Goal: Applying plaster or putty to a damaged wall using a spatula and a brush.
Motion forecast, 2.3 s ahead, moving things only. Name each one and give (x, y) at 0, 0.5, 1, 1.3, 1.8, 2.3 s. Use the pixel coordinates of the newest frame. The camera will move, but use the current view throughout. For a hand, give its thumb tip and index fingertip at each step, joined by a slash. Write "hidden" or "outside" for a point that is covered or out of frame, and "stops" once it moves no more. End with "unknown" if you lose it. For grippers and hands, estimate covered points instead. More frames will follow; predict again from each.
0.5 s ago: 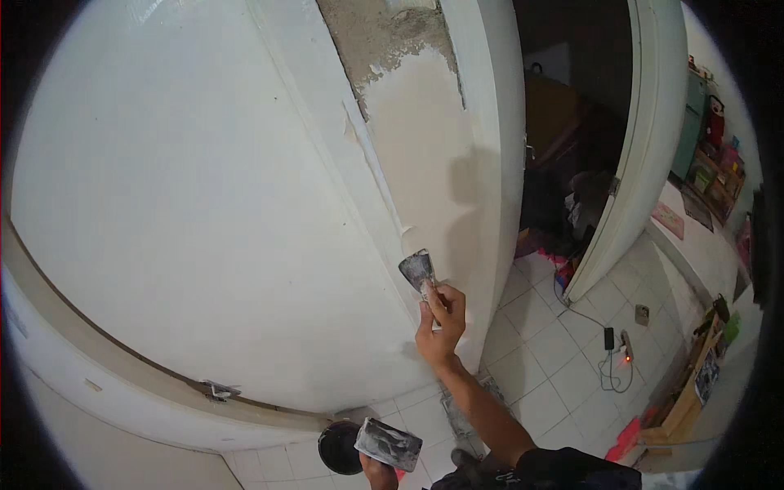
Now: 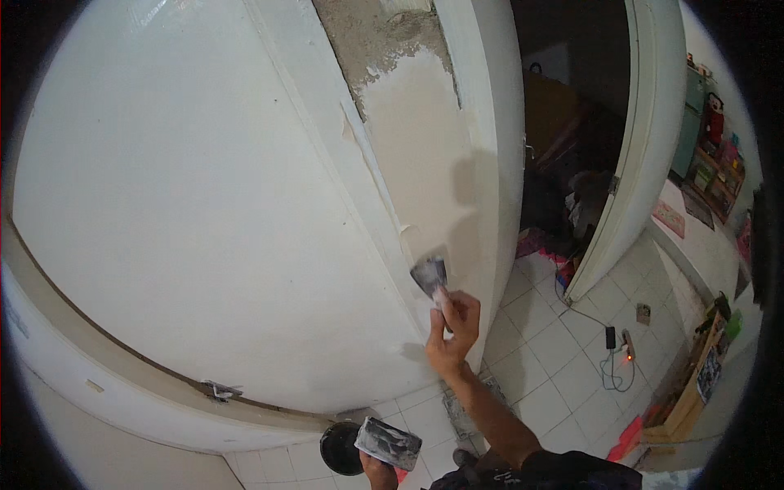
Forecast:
small putty knife: (434, 283) (418, 259) (440, 301) (438, 308) (428, 311) (429, 299)
left hand: (372, 433)/(373, 427) (373, 436)/(374, 430) (372, 437)/(377, 430) (377, 442)/(382, 436) (377, 443)/(383, 437) (380, 443)/(390, 430)
right hand: (436, 311)/(438, 292) (424, 291)/(426, 270) (436, 322)/(438, 307) (440, 328)/(444, 312) (433, 331)/(435, 315) (433, 325)/(433, 308)

